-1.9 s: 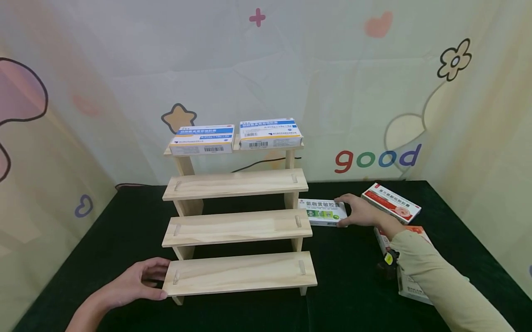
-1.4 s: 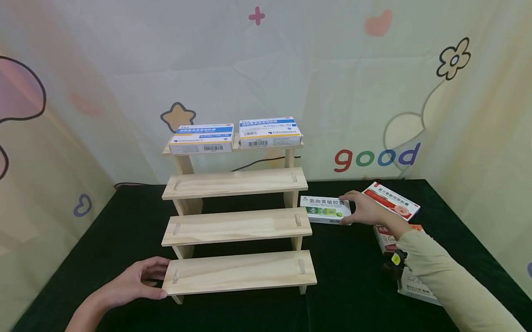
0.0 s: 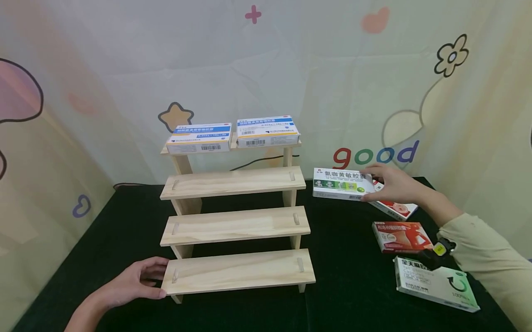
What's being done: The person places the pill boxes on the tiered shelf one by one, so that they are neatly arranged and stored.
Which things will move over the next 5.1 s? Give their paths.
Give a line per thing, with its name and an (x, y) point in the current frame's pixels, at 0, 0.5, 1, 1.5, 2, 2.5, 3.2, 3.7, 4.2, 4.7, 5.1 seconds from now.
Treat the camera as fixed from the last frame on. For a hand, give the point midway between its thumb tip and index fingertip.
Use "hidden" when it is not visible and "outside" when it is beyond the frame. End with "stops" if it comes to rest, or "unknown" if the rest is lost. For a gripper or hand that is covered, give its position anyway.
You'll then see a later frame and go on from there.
white pill box with green picture strip: (344, 184) (343, 179) (342, 171) (328, 172) (313, 174) (293, 176) (269, 182) (251, 186) (232, 186) (215, 185) (208, 184)
right hand: (356, 184) (357, 179) (357, 172) (345, 172) (330, 173) (312, 174) (290, 181) (274, 184) (257, 183) (242, 182) (235, 181)

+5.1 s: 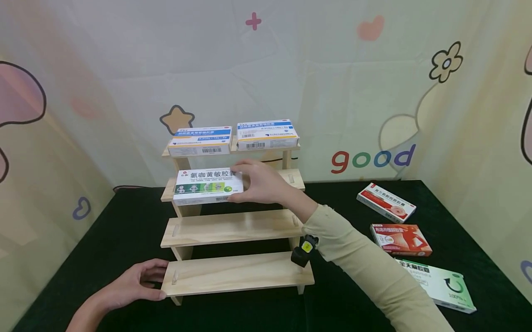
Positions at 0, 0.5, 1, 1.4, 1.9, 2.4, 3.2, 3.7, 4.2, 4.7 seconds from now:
white pill box with green picture strip: (209, 185) (203, 185) (200, 184) stops
right hand: (235, 183) (229, 183) (227, 183) (224, 183) (223, 183) (229, 181) (267, 183) (304, 184) (340, 192) (365, 203)

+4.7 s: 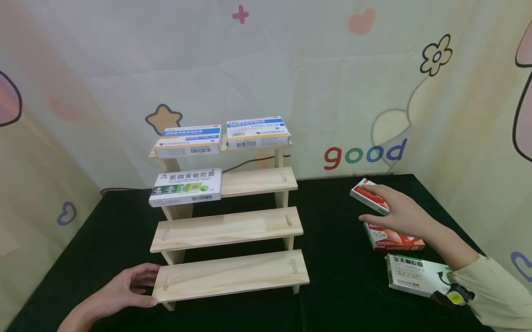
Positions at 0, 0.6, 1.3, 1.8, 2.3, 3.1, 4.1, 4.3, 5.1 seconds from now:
white and green pill box with ring logo: (425, 279) (425, 279) (425, 279) (425, 279) (430, 279) (422, 277) (387, 243) (379, 233) (346, 204)
right hand: (358, 200) (392, 233) (411, 253) (421, 265) (427, 271) (420, 270) (389, 233) (381, 224) (354, 197)

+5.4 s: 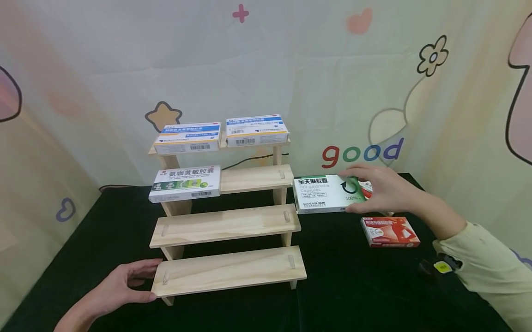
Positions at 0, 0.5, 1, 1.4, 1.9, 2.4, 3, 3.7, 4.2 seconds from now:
white and green pill box with ring logo: (329, 193) (313, 182) (293, 178) (279, 176) (268, 174) (262, 174) stops
right hand: (339, 190) (324, 179) (306, 174) (293, 172) (282, 172) (276, 171) stops

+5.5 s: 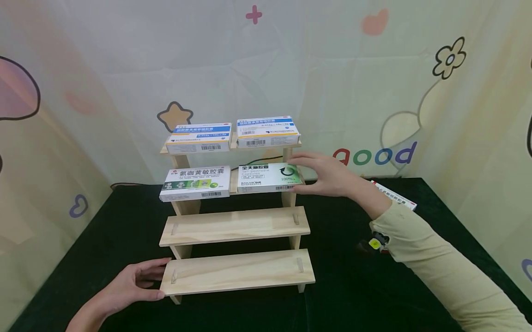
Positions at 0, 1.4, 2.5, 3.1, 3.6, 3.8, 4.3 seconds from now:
right hand: (291, 177) (354, 192) (391, 212) (393, 224) (395, 229) (396, 230) (397, 233)

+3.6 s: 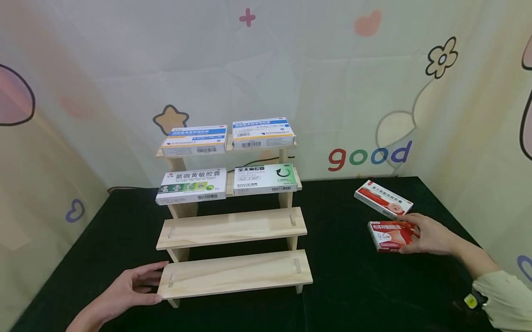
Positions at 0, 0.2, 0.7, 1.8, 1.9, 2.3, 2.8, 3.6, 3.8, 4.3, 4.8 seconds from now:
red and orange pill box: (397, 236) (398, 236) (398, 237) (396, 235) (395, 232) (387, 226) (376, 221) (351, 221) (347, 222) (337, 220) (318, 225)
right hand: (391, 228) (392, 229) (393, 232) (393, 230) (392, 229) (385, 222) (374, 218) (352, 217) (348, 218) (339, 216) (321, 219)

